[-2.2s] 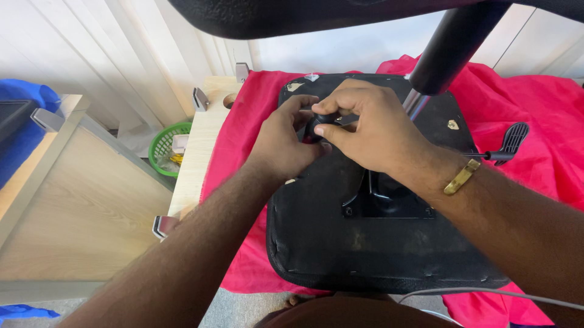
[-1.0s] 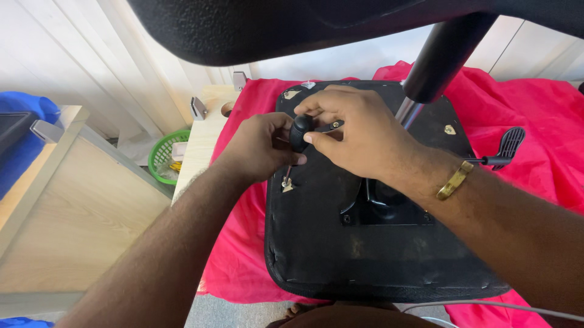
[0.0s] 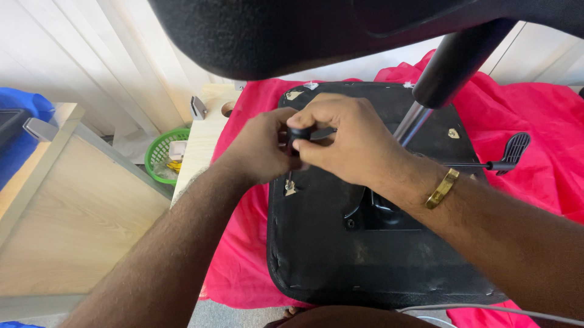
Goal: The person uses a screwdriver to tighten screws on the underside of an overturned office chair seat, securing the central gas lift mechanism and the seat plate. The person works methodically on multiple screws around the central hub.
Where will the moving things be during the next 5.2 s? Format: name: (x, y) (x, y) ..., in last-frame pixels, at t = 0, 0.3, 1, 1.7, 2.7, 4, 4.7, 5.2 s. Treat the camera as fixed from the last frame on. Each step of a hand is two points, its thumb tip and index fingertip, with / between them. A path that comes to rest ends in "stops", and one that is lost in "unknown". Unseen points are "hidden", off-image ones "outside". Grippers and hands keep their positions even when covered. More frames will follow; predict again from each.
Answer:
left hand: (304, 166)/(308, 132) (312, 164)/(306, 143) (312, 163)/(300, 137) (315, 164)/(303, 138) (301, 165)/(296, 141) (303, 167)/(283, 151) (315, 168)/(302, 141) (310, 169)/(297, 150)
right hand: (297, 142)/(292, 125) (288, 145)/(297, 128) (300, 133)/(306, 123) (307, 134)/(312, 122) (297, 134)/(304, 114) (293, 140)/(279, 114) (296, 144)/(282, 121) (293, 145)/(307, 127)

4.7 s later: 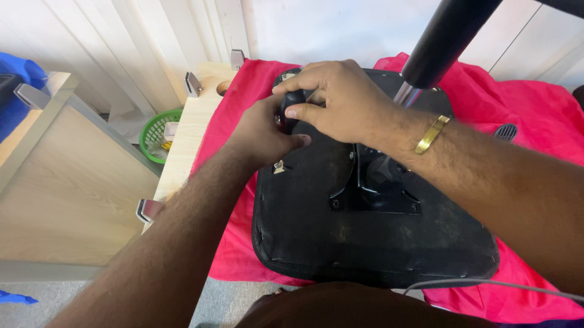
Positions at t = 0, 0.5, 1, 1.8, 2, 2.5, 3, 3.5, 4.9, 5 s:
left hand: (306, 142)/(294, 114) (301, 143)/(289, 124) (300, 143)/(291, 121) (266, 131)/(282, 99) (286, 139)/(291, 111) (294, 144)/(293, 111) (308, 135)/(308, 95) (302, 125)/(297, 101) (294, 133)/(291, 115) (293, 133)/(289, 120)
right hand: (287, 112)/(274, 88) (284, 113)/(299, 96) (287, 123)/(288, 109) (291, 112)/(291, 96) (288, 115)/(284, 102) (287, 115)/(277, 96) (286, 116)/(284, 102) (281, 111)/(292, 98) (280, 103)/(276, 89) (282, 102)/(275, 88)

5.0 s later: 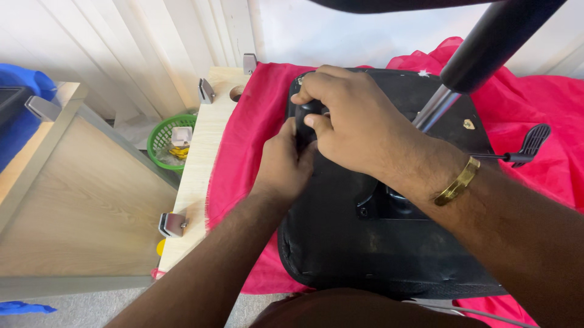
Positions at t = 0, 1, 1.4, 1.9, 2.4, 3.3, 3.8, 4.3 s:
black-handled screwdriver: (305, 130) (325, 127) (310, 139) (310, 140) (309, 147) (316, 134) stops
left hand: (314, 144)/(309, 130) (334, 150)/(327, 126) (321, 153)/(316, 139) (312, 152)/(305, 141) (308, 172)/(308, 159) (327, 159)/(308, 159) (313, 154)/(313, 143) (319, 153)/(303, 146)
right hand: (308, 116)/(301, 102) (318, 115)/(325, 102) (303, 150)/(289, 102) (298, 147)/(305, 131) (301, 165)/(306, 160) (299, 112)/(318, 103) (305, 120)/(312, 82) (303, 118)/(320, 91)

